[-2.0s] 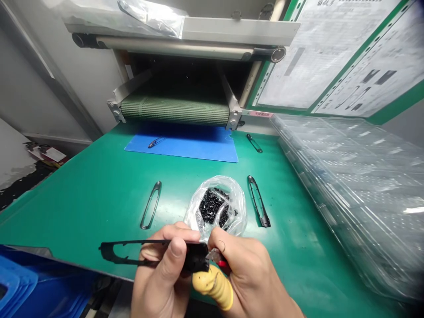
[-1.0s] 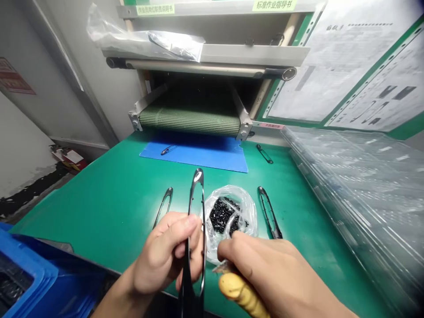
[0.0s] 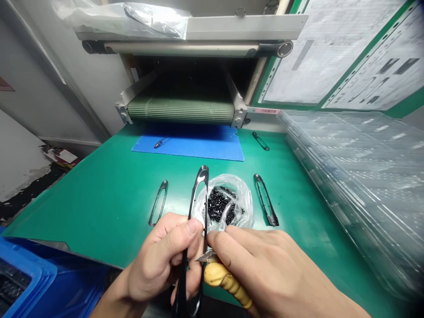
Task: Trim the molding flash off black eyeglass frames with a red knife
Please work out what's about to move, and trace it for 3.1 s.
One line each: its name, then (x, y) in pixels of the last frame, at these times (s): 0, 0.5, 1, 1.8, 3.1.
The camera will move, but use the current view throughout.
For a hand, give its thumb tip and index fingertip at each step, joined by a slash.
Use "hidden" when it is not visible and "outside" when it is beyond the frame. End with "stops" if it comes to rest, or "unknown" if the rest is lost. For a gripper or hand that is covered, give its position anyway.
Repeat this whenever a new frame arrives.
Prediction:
red utility knife: (211, 256) (236, 232) (229, 258) (260, 228) (242, 236)
black plastic eyeglass frame: (195, 240) (195, 233) (194, 260) (178, 236) (285, 202)
black plastic eyeglass frame: (162, 142) (162, 142) (162, 142) (162, 142) (192, 203)
left hand: (196, 219)/(178, 262) (191, 222)/(191, 266) (236, 287)/(235, 255) (213, 243)/(218, 250) (195, 170)/(170, 180)
right hand: (218, 264)/(229, 281) (239, 239)/(233, 248) (227, 261)/(245, 290) (237, 231)/(229, 225) (211, 222)/(213, 232)

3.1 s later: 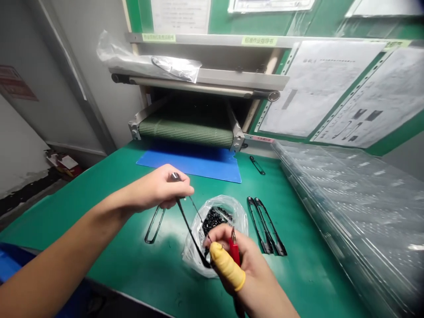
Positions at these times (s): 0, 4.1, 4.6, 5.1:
black plastic eyeglass frame: (191, 221) (213, 263) (212, 262) (211, 255)
left hand: (197, 191)/(176, 197) (208, 191)/(200, 219) (209, 189)/(199, 216) (209, 190)/(200, 215)

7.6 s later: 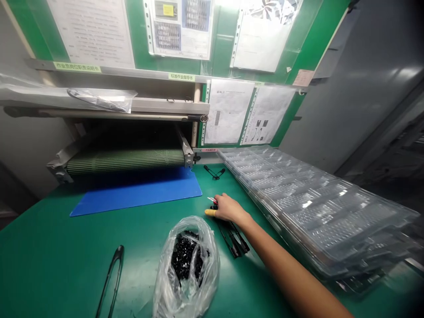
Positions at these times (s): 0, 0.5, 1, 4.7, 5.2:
red utility knife: (214, 201) (239, 207) (240, 208) outside outside
right hand: (213, 209)/(216, 205) (231, 209)/(238, 214) (237, 212)/(240, 215) outside outside

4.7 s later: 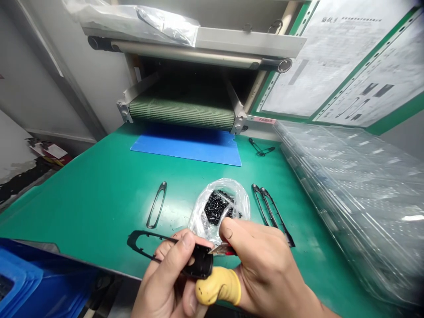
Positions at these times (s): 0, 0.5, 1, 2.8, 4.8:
red utility knife: (225, 251) (218, 272) (239, 255) (203, 278) (210, 238)
black plastic eyeglass frame: hidden hidden (168, 233) (190, 248) (162, 257)
right hand: (199, 270)/(232, 266) (190, 288)/(201, 288) (195, 272)/(210, 257) (210, 284)/(216, 294) (216, 248)/(213, 250)

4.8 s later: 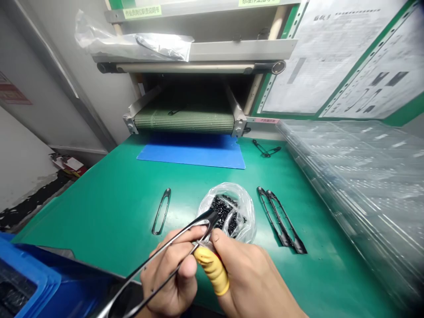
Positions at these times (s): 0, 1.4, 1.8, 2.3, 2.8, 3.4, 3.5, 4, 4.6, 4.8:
red utility knife: (208, 245) (311, 200) (253, 166) (247, 172) (252, 168) (249, 168) (250, 169) (250, 169) (250, 169) (253, 168)
black plastic eyeglass frame: (162, 263) (284, 210) stops
black plastic eyeglass frame: (176, 111) (176, 111) (234, 207) (240, 207) (245, 210) stops
left hand: (193, 261)/(198, 252) (208, 145)/(198, 141) (256, 198)/(238, 217) (264, 192)/(254, 216) (268, 201)/(258, 225) (269, 196)/(260, 220) (269, 197)/(261, 221) (266, 203)/(265, 225) (266, 200)/(265, 222) (263, 201)/(263, 224)
right hand: (213, 254)/(211, 256) (289, 184)/(282, 185) (227, 138)/(228, 150) (226, 146)/(223, 157) (232, 142)/(228, 156) (228, 145)/(226, 157) (228, 145)/(226, 157) (228, 146)/(227, 156) (227, 147)/(225, 159) (232, 144)/(227, 159)

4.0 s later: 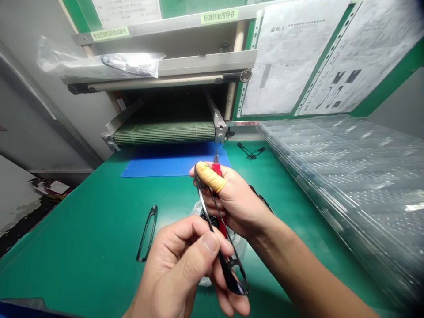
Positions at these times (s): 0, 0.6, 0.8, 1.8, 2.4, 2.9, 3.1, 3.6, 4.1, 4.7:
red utility knife: (218, 185) (218, 185) (219, 185) (221, 184) (222, 177) (222, 178) (221, 178) (238, 171) (315, 115) (326, 107)
black plastic eyeglass frame: (221, 231) (219, 232) (218, 232) (211, 229) (224, 235) (225, 237) (224, 237) (235, 227) (284, 159) (286, 146)
left hand: (224, 232)/(228, 256) (223, 229)/(227, 253) (222, 229)/(226, 255) (210, 223)/(220, 253) (236, 237)/(239, 268) (238, 242)/(239, 268) (240, 242)/(241, 269) (225, 214)/(235, 236) (173, 39)/(166, 50) (180, 46)/(174, 48)
right hand: (193, 163)/(194, 174) (192, 164)/(193, 176) (192, 164)/(195, 176) (195, 166)/(201, 172) (198, 162)/(194, 168) (199, 161)/(195, 167) (197, 162)/(194, 167) (215, 146)/(208, 155) (304, 89)/(273, 109) (314, 82)/(278, 110)

